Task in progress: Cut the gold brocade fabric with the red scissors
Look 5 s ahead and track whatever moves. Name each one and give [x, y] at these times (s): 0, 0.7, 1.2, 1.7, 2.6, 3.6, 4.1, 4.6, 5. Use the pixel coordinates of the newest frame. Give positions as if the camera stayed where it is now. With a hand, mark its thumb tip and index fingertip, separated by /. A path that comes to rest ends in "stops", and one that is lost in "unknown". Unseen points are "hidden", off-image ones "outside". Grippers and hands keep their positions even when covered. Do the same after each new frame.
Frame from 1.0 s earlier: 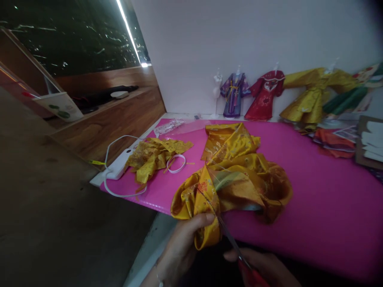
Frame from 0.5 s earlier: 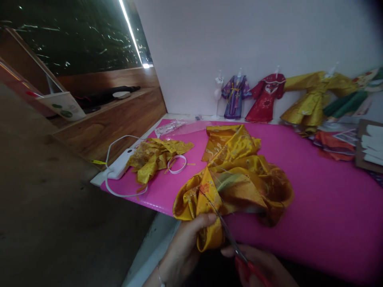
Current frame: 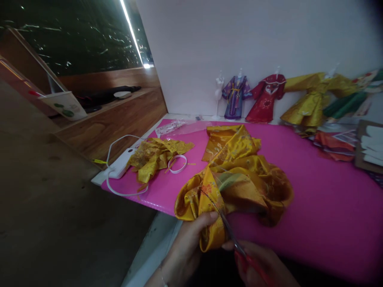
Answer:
gold brocade fabric: [232, 182] [232, 181] [232, 181] [232, 182] [232, 181] [232, 181] [231, 181] [230, 180] [223, 173]
red-handled scissors: [238, 248] [236, 243] [235, 243] [235, 243] [235, 243] hidden hidden [269, 233] [256, 198]
left hand: [218, 216]/[224, 213] [220, 215]/[222, 210] [220, 215]/[222, 210] [219, 215]/[223, 208] [218, 217]/[222, 214] [210, 212]/[214, 212] [207, 214]/[211, 209] [210, 218]/[212, 214] [184, 189]/[192, 184]
right hand: [237, 277]/[219, 256] [233, 259]/[226, 260] [235, 260]/[225, 261] [233, 262]/[224, 260] [232, 261]/[220, 251] unknown

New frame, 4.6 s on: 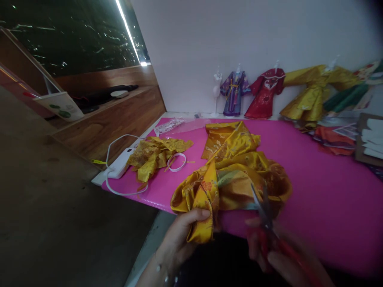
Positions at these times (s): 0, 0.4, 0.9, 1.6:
gold brocade fabric: [229, 177] [222, 170] [220, 172] [228, 179]
red-handled scissors: [268, 229] [256, 194] [264, 183] [247, 222]
left hand: [209, 215]/[211, 212] [183, 187]/[191, 182] [198, 197]/[202, 190] [213, 201]/[212, 195]
right hand: [266, 248]/[245, 235] [252, 197]/[245, 186] [252, 184]/[249, 172] [228, 219]/[229, 205]

